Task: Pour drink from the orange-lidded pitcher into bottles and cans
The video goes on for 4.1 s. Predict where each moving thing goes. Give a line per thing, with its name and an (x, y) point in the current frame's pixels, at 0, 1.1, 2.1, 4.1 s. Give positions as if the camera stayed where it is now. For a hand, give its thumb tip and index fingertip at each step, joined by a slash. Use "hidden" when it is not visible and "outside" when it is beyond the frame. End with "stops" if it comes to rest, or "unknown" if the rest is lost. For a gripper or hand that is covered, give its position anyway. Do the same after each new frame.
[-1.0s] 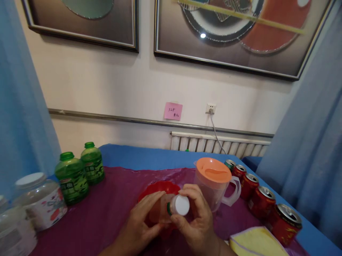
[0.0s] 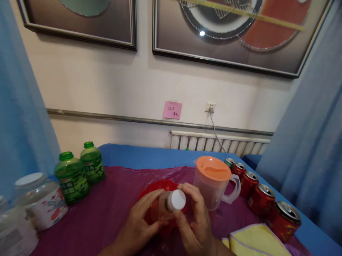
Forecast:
white-capped tea bottle with green neck band: (166, 205) (164, 205) (168, 210) (220, 155)
left hand: (166, 220)/(162, 192) (165, 219)/(161, 192) (144, 201)/(148, 181) (150, 194)/(150, 186)
right hand: (178, 216)/(185, 188) (183, 214)/(184, 193) (184, 182)/(187, 172) (217, 147)/(225, 148)

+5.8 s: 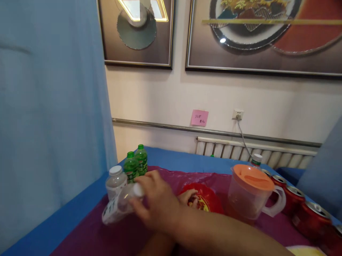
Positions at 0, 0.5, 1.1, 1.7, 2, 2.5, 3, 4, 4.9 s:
clear bottle with white leaf-print label: (121, 204) (168, 194) (202, 186) (203, 187) (204, 187) (202, 188) (205, 187) (197, 185) (199, 188)
white screw cap: (138, 190) (184, 193) (226, 197) (226, 196) (227, 196) (221, 197) (231, 195) (227, 245) (227, 245)
clear pitcher with orange lid: (250, 195) (250, 195) (250, 195) (250, 195) (250, 195) (250, 195) (250, 195) (250, 195) (245, 182)
left hand: (194, 199)/(198, 192) (198, 198)/(200, 186) (193, 191)/(197, 178) (196, 192)/(199, 179) (198, 193)/(199, 179) (198, 194)/(198, 179) (195, 193)/(197, 178) (201, 193)/(191, 180) (201, 197)/(193, 182)

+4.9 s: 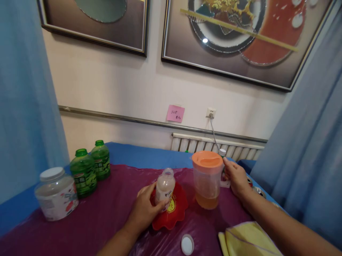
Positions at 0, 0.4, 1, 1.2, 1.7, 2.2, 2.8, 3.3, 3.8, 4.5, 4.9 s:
clear pitcher with orange lid: (207, 179) (206, 169) (199, 164) stops
left hand: (165, 199)/(159, 183) (165, 201)/(161, 185) (167, 203)/(161, 186) stops
right hand: (224, 159)/(228, 170) (211, 142)/(222, 151) (195, 138)/(211, 142) (193, 137)/(208, 142) (192, 138)/(207, 141) (190, 139)/(206, 142) (191, 138)/(207, 140) stops

